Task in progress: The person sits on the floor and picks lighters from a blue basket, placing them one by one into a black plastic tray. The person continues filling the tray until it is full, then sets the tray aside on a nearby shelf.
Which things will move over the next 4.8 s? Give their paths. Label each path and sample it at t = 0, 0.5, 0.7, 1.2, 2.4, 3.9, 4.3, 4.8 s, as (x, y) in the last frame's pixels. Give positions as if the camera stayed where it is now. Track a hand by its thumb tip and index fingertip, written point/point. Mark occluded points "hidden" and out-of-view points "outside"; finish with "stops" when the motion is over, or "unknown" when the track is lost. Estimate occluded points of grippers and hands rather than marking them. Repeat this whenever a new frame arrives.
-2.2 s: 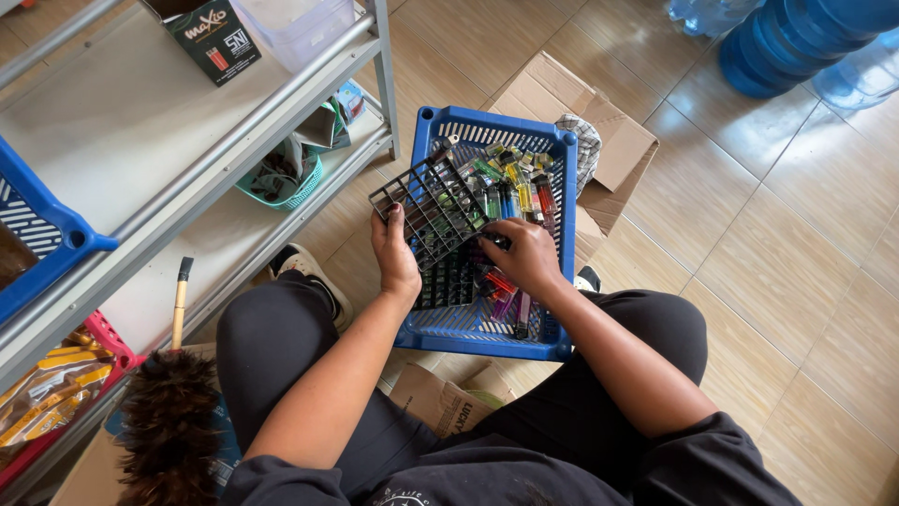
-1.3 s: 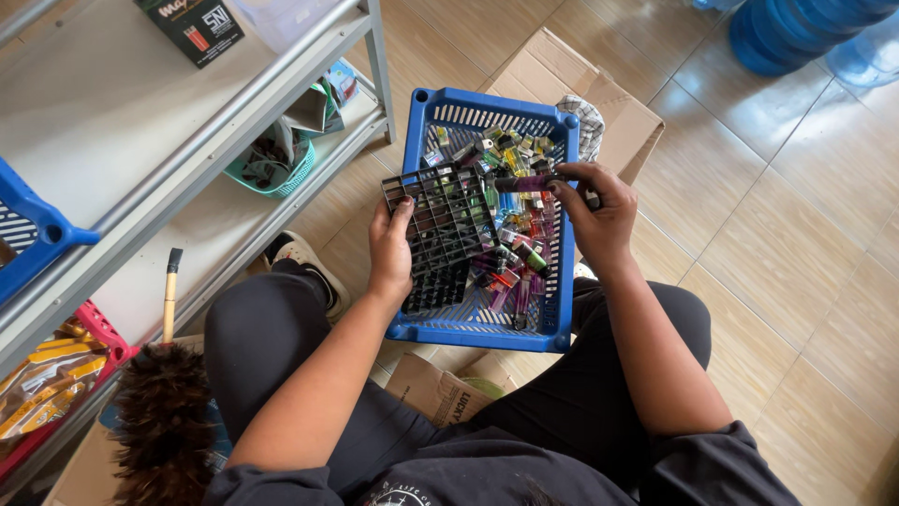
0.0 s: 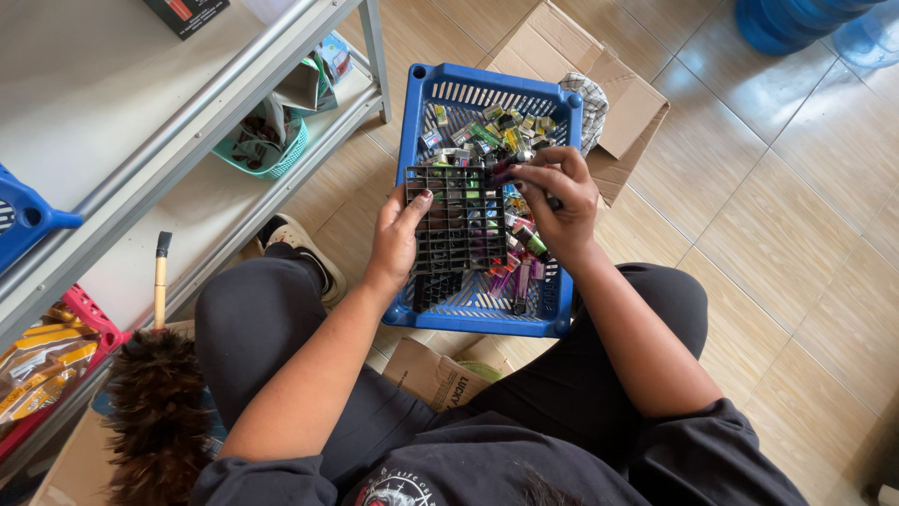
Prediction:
black plastic grid tray: (455, 219) (459, 221) (460, 222) (452, 213) (453, 218) (453, 216) (446, 207) (424, 207)
purple lighter: (504, 169) (511, 169) (510, 169) (500, 154) (495, 158) (496, 159) (489, 147) (459, 145)
purple lighter: (552, 200) (516, 178) (515, 179) (500, 164) (498, 168) (498, 169) (488, 158) (462, 154)
purple lighter: hidden (544, 214) (541, 213) (550, 205) (522, 174) (505, 177) (490, 167) (465, 164)
left hand: (425, 195)/(436, 183) (429, 197)/(438, 184) (432, 198)/(441, 184) (419, 187)/(429, 177) (421, 195)/(432, 187) (422, 190)/(423, 169) (413, 185)/(417, 168) (391, 185)/(395, 172)
right hand: (521, 182)/(519, 169) (535, 177)/(509, 155) (532, 177)/(493, 168) (555, 154)/(529, 149) (538, 174)/(547, 150) (521, 166)/(500, 165) (546, 151)/(512, 152) (484, 237)/(490, 225)

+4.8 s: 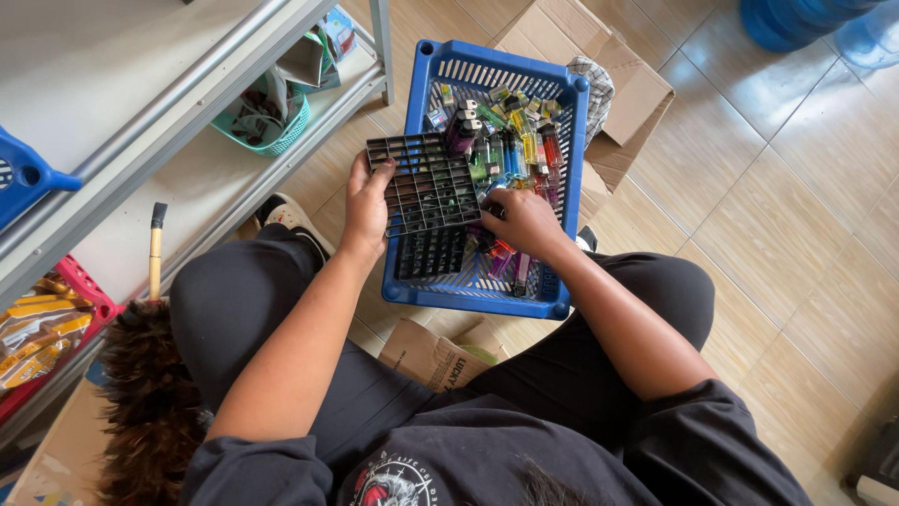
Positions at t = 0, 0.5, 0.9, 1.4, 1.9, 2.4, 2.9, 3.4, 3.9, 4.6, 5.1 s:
black plastic grid tray: (423, 184) (424, 177) (421, 175) (409, 162) (418, 168) (419, 163) (445, 188) (449, 192) (445, 191) (412, 159) (420, 164)
purple lighter: (459, 121) (450, 109) (441, 106) (423, 90) (435, 94) (437, 91) (481, 122) (488, 131) (488, 130) (432, 88) (437, 96)
purple lighter: (462, 131) (453, 118) (445, 116) (427, 99) (441, 104) (441, 103) (483, 133) (489, 141) (489, 140) (436, 97) (443, 105)
purple lighter: (465, 141) (457, 128) (450, 126) (433, 110) (446, 114) (446, 112) (486, 142) (492, 152) (490, 150) (442, 107) (447, 115)
purple lighter: hidden hidden (487, 206) (475, 212) (469, 219) (518, 172) (511, 155) (501, 160) (494, 160) (448, 117) (453, 123)
left hand: (389, 161)/(393, 147) (388, 162)/(388, 148) (385, 162)/(380, 147) (369, 156)/(364, 139) (380, 160)/(374, 144) (379, 159)/(377, 145) (410, 171)/(412, 156) (415, 172)/(417, 155) (411, 170)/(415, 154) (376, 155)/(370, 139) (383, 159)/(376, 141)
right hand: (482, 218)/(489, 205) (471, 212)/(487, 201) (468, 213)/(486, 202) (471, 214)/(474, 204) (454, 225)/(463, 213) (526, 173)/(522, 158) (529, 166)/(523, 147) (514, 162)/(522, 133) (507, 166)/(506, 139) (463, 225)/(480, 218) (450, 221)/(459, 208)

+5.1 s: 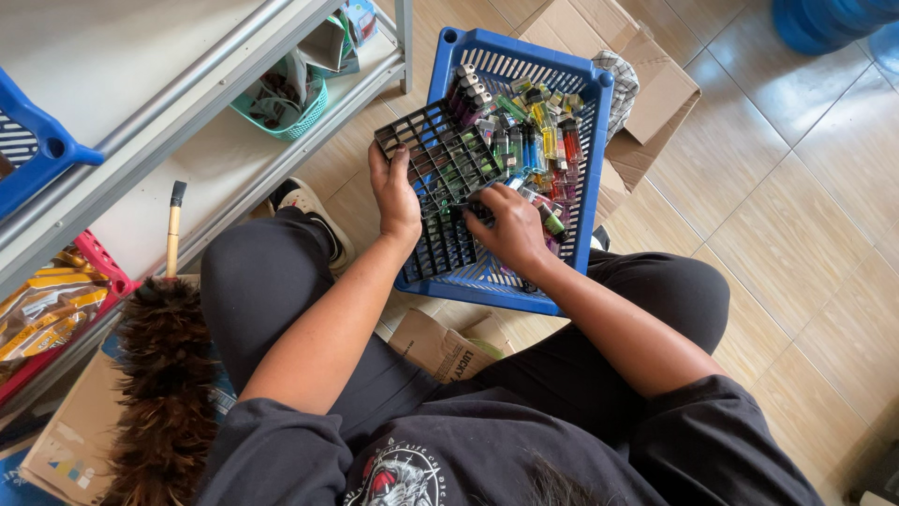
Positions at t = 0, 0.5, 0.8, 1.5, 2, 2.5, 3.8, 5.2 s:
black plastic grid tray: (438, 156) (434, 153) (437, 156) (443, 161) (465, 176) (464, 178) (425, 143) (459, 173)
purple lighter: (459, 87) (455, 78) (461, 82) (473, 91) (503, 112) (499, 116) (444, 69) (497, 109)
purple lighter: (465, 97) (461, 87) (467, 92) (477, 101) (505, 124) (501, 126) (448, 79) (499, 119)
purple lighter: (469, 107) (466, 97) (473, 101) (482, 112) (509, 135) (504, 135) (453, 89) (502, 131)
purple lighter: (475, 115) (472, 107) (479, 111) (488, 122) (513, 144) (506, 145) (457, 100) (504, 141)
purple lighter: (478, 209) (495, 200) (486, 204) (545, 154) (528, 154) (511, 155) (462, 110) (507, 151)
purple lighter: hidden hidden hidden (486, 217) hidden hidden (495, 215) (526, 163)
left hand: (402, 149)/(395, 130) (394, 144)/(386, 125) (400, 148)/(390, 127) (404, 153)/(402, 134) (431, 163)/(427, 143) (427, 167)/(424, 146) (385, 141)/(381, 122) (425, 158)/(425, 140)
right hand: (467, 215)/(476, 203) (482, 201)/(488, 189) (473, 208)/(486, 197) (558, 165)/(566, 140) (533, 165)/(549, 124) (520, 156)/(527, 120) (482, 230)/(486, 208) (513, 172)/(523, 156)

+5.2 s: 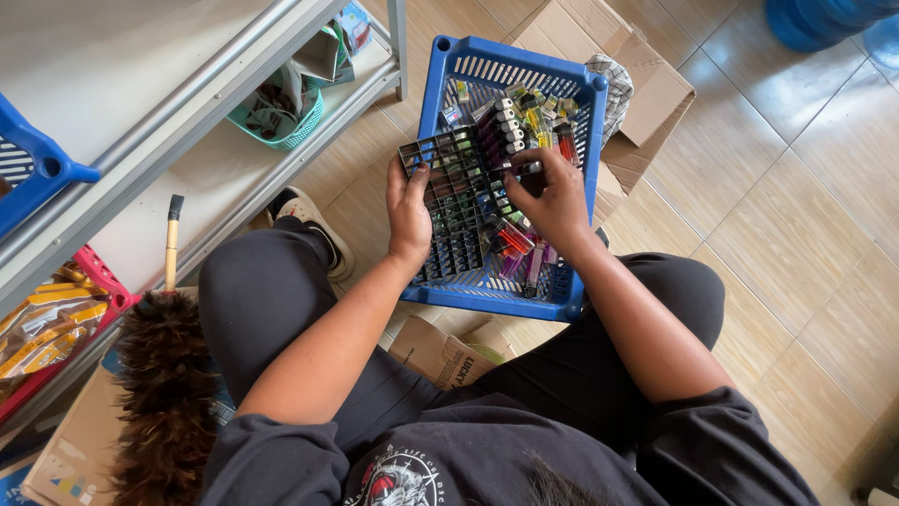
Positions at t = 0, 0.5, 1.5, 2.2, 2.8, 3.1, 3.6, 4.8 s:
black plastic grid tray: (455, 180) (456, 177) (469, 189) (399, 146) (438, 173) (443, 172) (450, 178) (455, 187)
purple lighter: (490, 117) (492, 112) (506, 131) (416, 61) (464, 99) (469, 100) (481, 110) (495, 123)
purple lighter: (493, 126) (494, 123) (508, 141) (421, 72) (468, 108) (472, 109) (484, 120) (496, 133)
purple lighter: (496, 138) (497, 133) (509, 151) (427, 82) (471, 118) (475, 120) (487, 129) (497, 142)
purple lighter: (499, 148) (500, 143) (510, 161) (432, 92) (474, 127) (478, 129) (490, 140) (499, 152)
purple lighter: (501, 157) (503, 153) (512, 171) (438, 102) (478, 136) (481, 140) (493, 149) (501, 162)
purple lighter: (520, 169) (515, 164) (514, 179) (443, 114) (479, 148) (485, 149) (495, 160) (503, 171)
green lighter: hidden hidden hidden (510, 155) (537, 142) (525, 158) (521, 169) (515, 179)
left hand: (421, 167)/(421, 149) (421, 167)/(418, 144) (435, 171)/(434, 155) (356, 137)/(349, 116) (399, 155)/(401, 142) (403, 157)/(407, 144) (412, 160)/(415, 144) (421, 167)/(424, 147)
right hand: (507, 178)/(517, 162) (532, 155)/(519, 155) (534, 145)/(506, 150) (504, 184)/(502, 162) (556, 153)/(563, 129) (543, 166)/(549, 137) (537, 164)/(548, 149) (534, 182)/(533, 160)

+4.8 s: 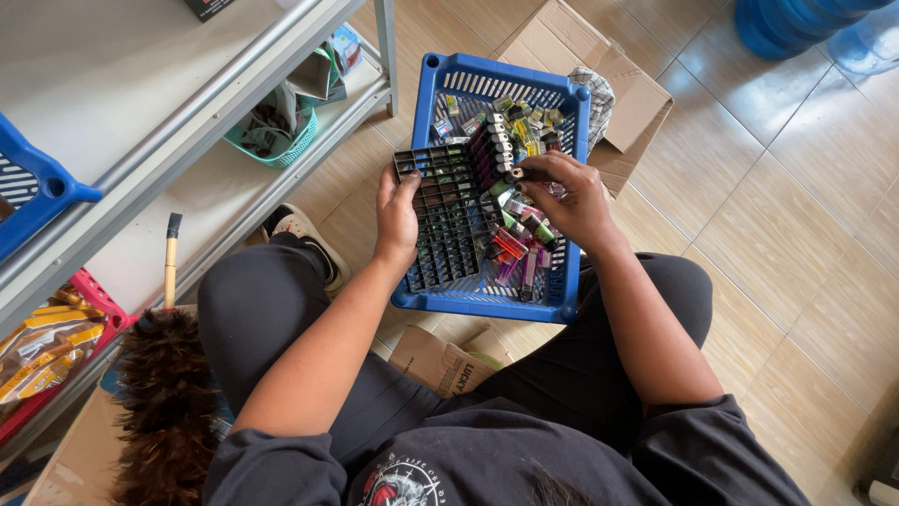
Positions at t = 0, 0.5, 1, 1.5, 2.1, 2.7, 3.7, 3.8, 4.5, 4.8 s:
black plastic grid tray: (448, 194) (450, 192) (451, 193) (379, 150) (396, 164) (429, 173) (435, 181) (434, 178) (423, 171) (424, 175)
purple lighter: (485, 131) (487, 129) (486, 132) (390, 68) (412, 83) (458, 107) (469, 116) (468, 114) (452, 104) (449, 106)
purple lighter: (486, 141) (489, 139) (487, 140) (394, 77) (417, 93) (461, 117) (471, 126) (470, 124) (454, 113) (452, 116)
purple lighter: (487, 149) (492, 149) (489, 150) (400, 87) (423, 103) (464, 127) (474, 136) (473, 133) (458, 123) (457, 126)
purple lighter: (490, 159) (493, 158) (492, 158) (406, 97) (427, 113) (467, 136) (477, 145) (476, 143) (462, 133) (461, 135)
purple lighter: (492, 169) (496, 167) (493, 168) (410, 107) (433, 123) (471, 146) (479, 155) (478, 153) (467, 143) (465, 145)
purple lighter: (494, 177) (498, 177) (496, 177) (416, 117) (437, 132) (474, 154) (482, 165) (481, 162) (471, 152) (470, 155)
green lighter: (506, 184) (504, 185) (499, 185) (422, 128) (443, 140) (478, 163) (485, 173) (483, 172) (475, 161) (474, 163)
green lighter: hidden hidden hidden (490, 159) (507, 146) (500, 172) (491, 182) (487, 182) (479, 170) (479, 173)
green lighter: (515, 226) (515, 226) (515, 226) (515, 226) (515, 226) (515, 226) (515, 226) (515, 226) (498, 216) (510, 197)
left hand: (414, 176)/(417, 157) (417, 174)/(419, 156) (416, 175)/(418, 157) (334, 145)/(329, 124) (353, 151)/(353, 134) (393, 161)/(396, 150) (399, 165)/(403, 149) (399, 163)/(403, 148) (386, 159)/(388, 145) (385, 163)/(387, 149)
right hand: (524, 186)/(523, 165) (527, 168)/(519, 157) (510, 167)/(486, 176) (483, 168)/(476, 144) (529, 156)/(523, 133) (517, 178)/(523, 158) (509, 169)/(486, 163) (503, 161)/(488, 151) (504, 236)/(512, 214) (522, 211)/(524, 200)

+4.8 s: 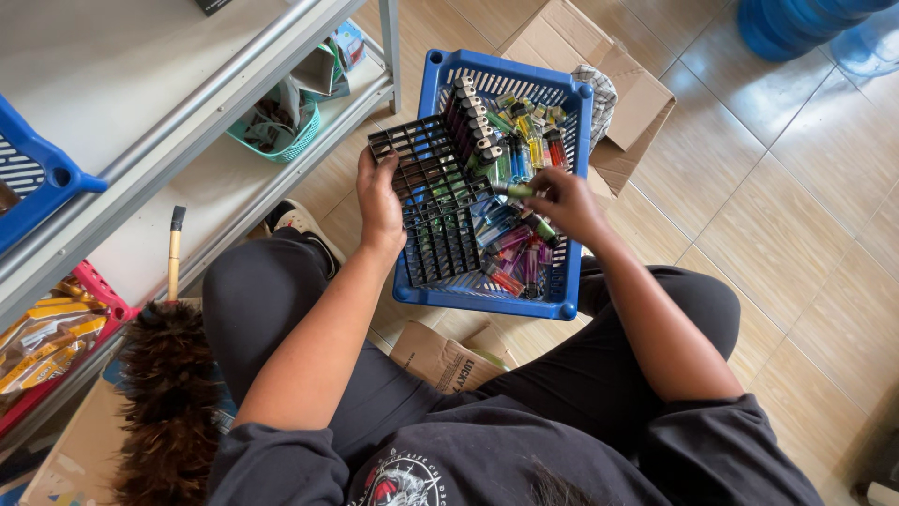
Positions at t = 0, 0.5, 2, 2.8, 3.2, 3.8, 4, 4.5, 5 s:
black plastic grid tray: (430, 167) (440, 176) (444, 180) (429, 174) (432, 171) (430, 170) (432, 172) (415, 157) (386, 150)
purple lighter: (457, 98) (473, 109) (480, 118) (457, 110) (459, 108) (457, 105) (460, 109) (434, 87) (400, 70)
purple lighter: (459, 108) (475, 118) (482, 128) (460, 119) (462, 117) (460, 114) (462, 118) (437, 96) (405, 78)
purple lighter: (464, 118) (478, 128) (483, 138) (464, 128) (465, 126) (463, 124) (465, 128) (442, 106) (409, 88)
purple lighter: (468, 128) (480, 138) (485, 147) (467, 138) (467, 136) (466, 133) (468, 137) (446, 116) (416, 98)
purple lighter: (472, 138) (483, 148) (488, 158) (470, 148) (471, 144) (469, 143) (471, 147) (450, 126) (420, 108)
purple lighter: (476, 148) (486, 157) (490, 167) (474, 157) (475, 154) (472, 152) (474, 157) (455, 135) (426, 118)
green lighter: (480, 156) (490, 166) (493, 177) (477, 165) (478, 163) (475, 162) (477, 166) (459, 147) (431, 128)
green lighter: (485, 166) (494, 174) (495, 187) (480, 175) (482, 172) (478, 172) (480, 176) (464, 156) (437, 139)
green lighter: (515, 190) (518, 182) (503, 196) (484, 183) (486, 180) (486, 179) (486, 185) (471, 166) (444, 147)
green lighter: (542, 228) (542, 228) hidden (534, 171) (537, 168) (501, 185) (490, 193) (472, 175) (449, 155)
left hand: (391, 155)/(393, 141) (404, 160)/(409, 146) (409, 164)/(413, 149) (394, 161)/(396, 147) (397, 161)/(400, 148) (396, 160)/(401, 147) (398, 161)/(401, 148) (378, 148)/(381, 133) (355, 143)/(352, 121)
right hand: (527, 205)/(529, 194) (537, 190)/(541, 166) (513, 194)/(513, 143) (545, 184)/(554, 173) (548, 177)/(555, 148) (516, 179)/(510, 157) (511, 179)/(502, 156) (534, 180)/(533, 155) (531, 205)/(536, 197)

